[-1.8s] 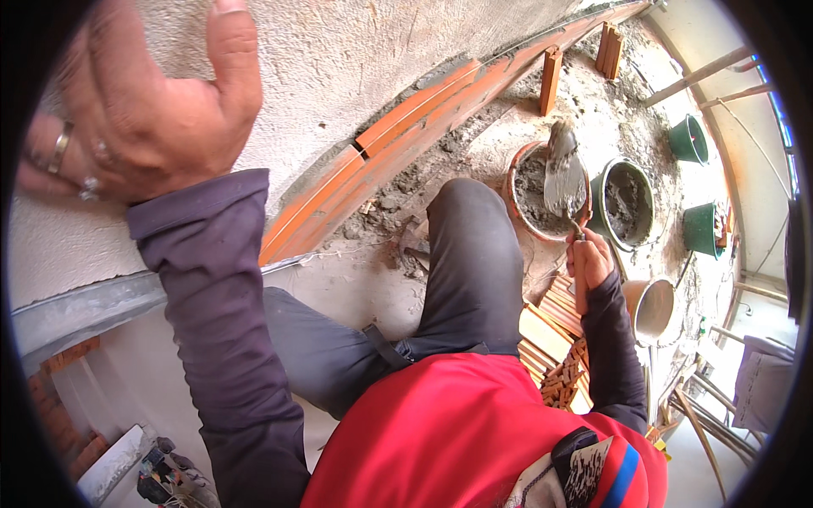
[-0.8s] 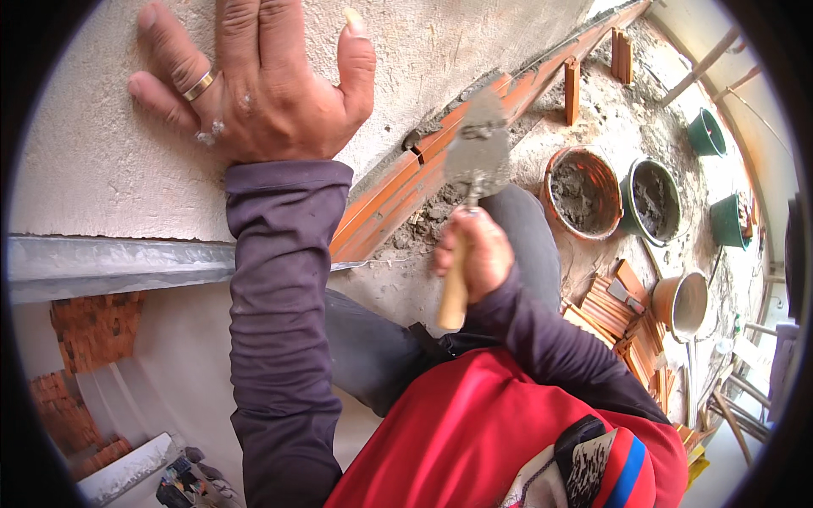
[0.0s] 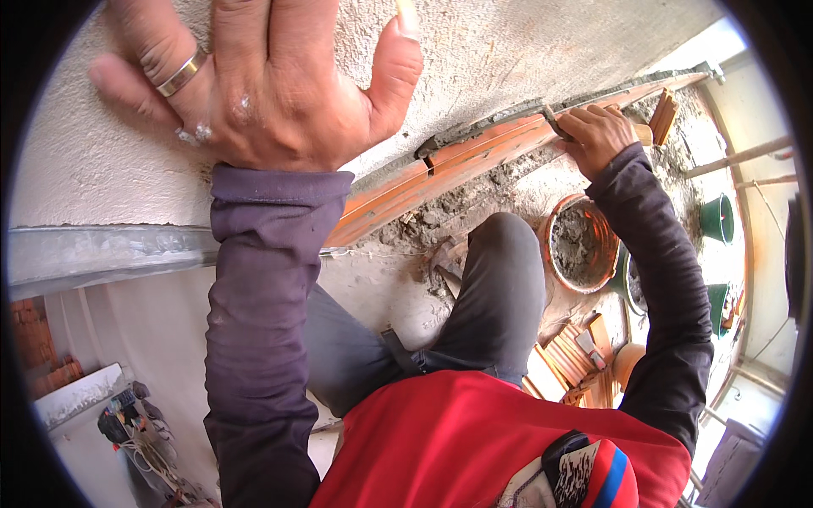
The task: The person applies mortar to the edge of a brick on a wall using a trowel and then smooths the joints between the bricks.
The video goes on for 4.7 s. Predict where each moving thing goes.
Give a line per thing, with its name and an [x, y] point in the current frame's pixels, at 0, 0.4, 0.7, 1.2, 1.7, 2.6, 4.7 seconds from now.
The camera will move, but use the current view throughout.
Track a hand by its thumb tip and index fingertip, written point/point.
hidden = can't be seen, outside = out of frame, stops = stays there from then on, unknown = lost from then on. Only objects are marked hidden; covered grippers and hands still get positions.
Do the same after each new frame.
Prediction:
steel trowel with wooden handle: [533, 108] [528, 110] [527, 113] [516, 118] [510, 122] [518, 116] [589, 219]
left hand: [325, 9]/outside [327, 31]/outside [328, 34]/outside [336, 35]/outside [337, 35]/outside [348, 37]/outside unknown
right hand: [563, 143]/[570, 130] [556, 141]/[569, 129] [552, 143]/[561, 131] [543, 145]/[554, 133] [540, 151]/[551, 138] [547, 145]/[558, 134] [599, 277]/[609, 273]

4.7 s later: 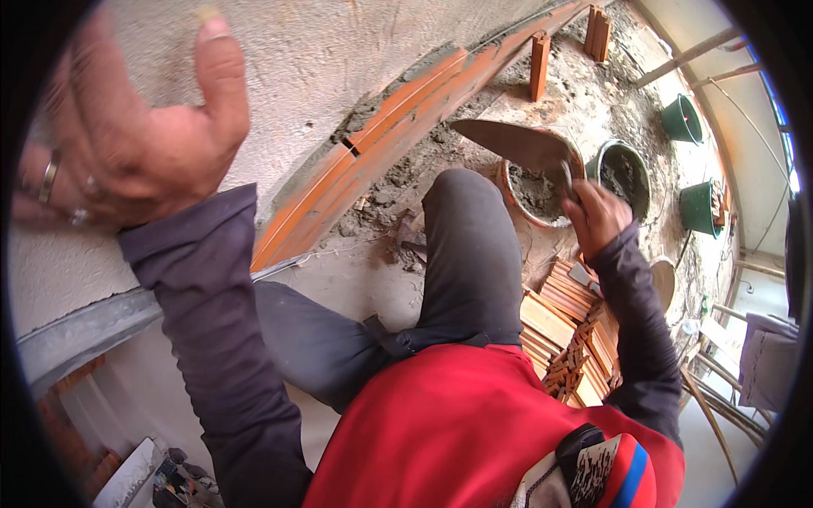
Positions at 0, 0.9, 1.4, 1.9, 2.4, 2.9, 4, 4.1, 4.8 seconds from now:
steel trowel with wooden handle: [540, 150] [469, 79] [471, 59] [476, 46] [486, 74] [437, 144] [415, 164] [419, 162] [391, 188]
right hand: [568, 208]/[578, 200] [524, 114]/[534, 101] [528, 86]/[527, 67] [517, 69]/[517, 52] [543, 100]/[547, 102] [498, 140]/[496, 179] [463, 180]/[482, 178] [466, 177]/[485, 174] [430, 204]/[449, 236]

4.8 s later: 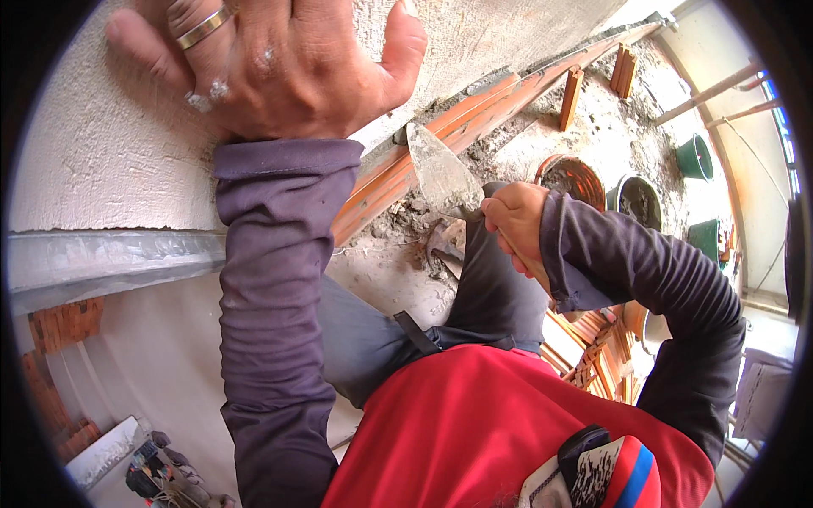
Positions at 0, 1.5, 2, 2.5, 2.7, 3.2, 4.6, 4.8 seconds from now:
steel trowel with wooden handle: [451, 185] [532, 105] [570, 92] [521, 141] [551, 125] [590, 179] [566, 216] [567, 223]
left hand: outside [366, 14]/outside [364, 15]/outside [379, 11]/outside [387, 11]/outside [372, 7]/outside outside outside
right hand: [486, 204]/[498, 235] [570, 106]/[579, 109] [603, 105]/[606, 109] [562, 148]/[568, 157] [583, 138]/[587, 146] [604, 215]/[613, 211] [580, 234]/[587, 231] [585, 239]/[589, 244]

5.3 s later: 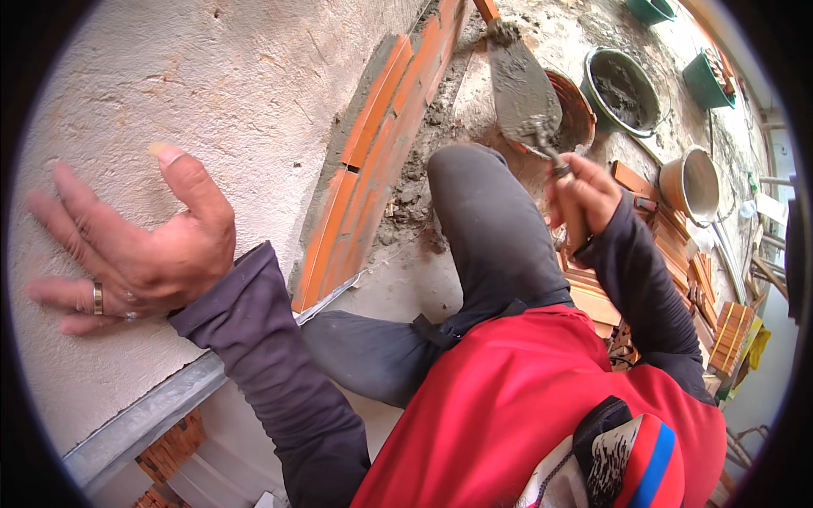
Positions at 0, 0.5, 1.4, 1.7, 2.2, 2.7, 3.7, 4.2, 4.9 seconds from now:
steel trowel with wooden handle: [531, 112] [411, 206] [400, 238] [393, 233] [373, 232] [377, 222] [381, 213] [369, 217] [357, 238]
left hand: [174, 141]/[79, 145] [177, 151]/[82, 156] [154, 160]/[83, 170] [165, 157]/[83, 169] [160, 155]/[75, 165] [166, 156]/[77, 159] [162, 157]/[76, 165] [163, 153]/[80, 163] [156, 158]/[77, 163]
right hand: [564, 179]/[552, 174] [395, 270]/[392, 265] [356, 296]/[359, 291] [369, 285]/[373, 290] [354, 289]/[359, 298] [352, 274]/[357, 284] [362, 267]/[366, 266] [392, 252]/[384, 271] [375, 277]/[370, 298]

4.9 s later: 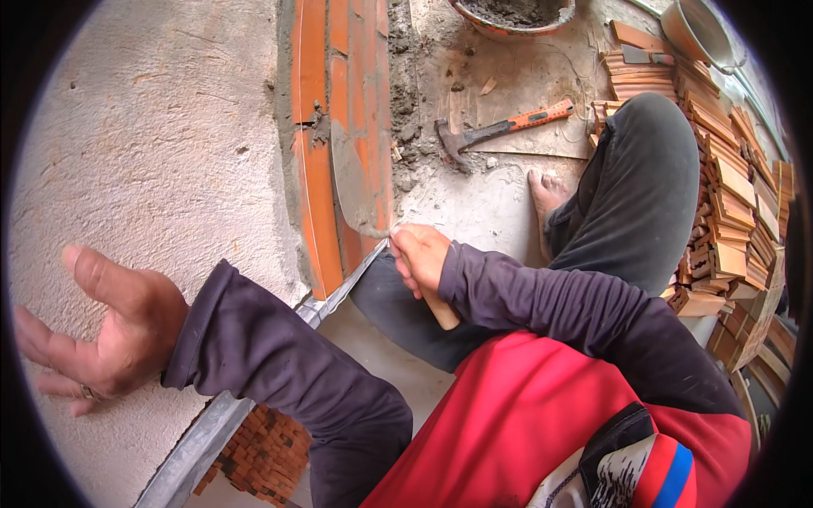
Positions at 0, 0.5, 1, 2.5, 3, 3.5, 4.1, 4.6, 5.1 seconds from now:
steel trowel with wooden handle: [356, 198] [357, 209] [352, 206] [386, 181] [354, 200] [347, 205] [351, 203] [395, 57] [445, 18]
right hand: [392, 232]/[396, 257] [398, 235]/[407, 259] [397, 231]/[410, 255] [437, 183]/[460, 204] [403, 219]/[416, 246] [392, 233]/[394, 255] [398, 236]/[406, 257] [389, 108]/[388, 113] [394, 45]/[400, 47]

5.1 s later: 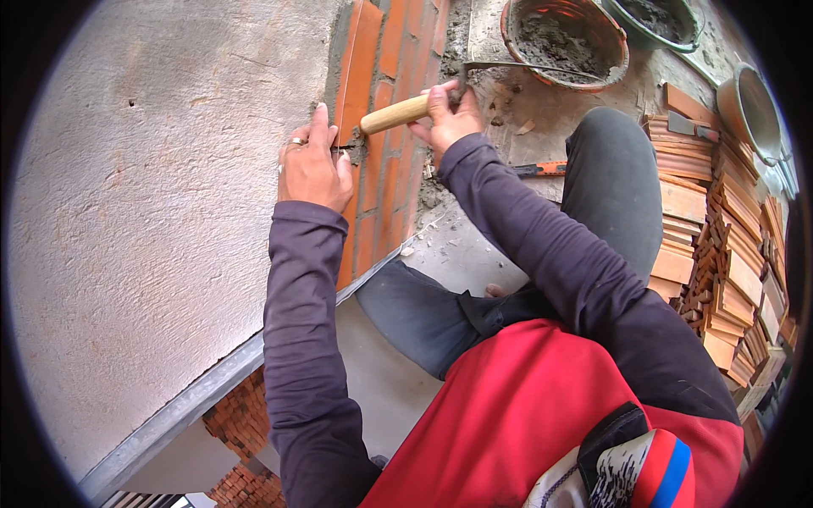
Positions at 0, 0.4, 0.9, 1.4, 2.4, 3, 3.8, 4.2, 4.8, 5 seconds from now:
steel trowel with wooden handle: [489, 65] outside outside [340, 11] [385, 169] [372, 216] [373, 209] [379, 202] [361, 219] [355, 230]
left hand: [338, 157]/[320, 109] [341, 155]/[322, 108] [343, 154]/[322, 107] [343, 154]/[323, 108] [335, 149]/[318, 104] [313, 156]/[283, 114] [361, 279]/[327, 253] [347, 320]/[309, 299] [388, 326]/[371, 310] [400, 326]/[384, 313]
right hand: [435, 84]/[442, 85] [411, 14]/[419, 11] outside outside [413, 194]/[418, 213] [398, 245]/[400, 261] [403, 240]/[409, 259] [405, 239]/[407, 259] [383, 243]/[389, 267] [385, 260]/[392, 285]

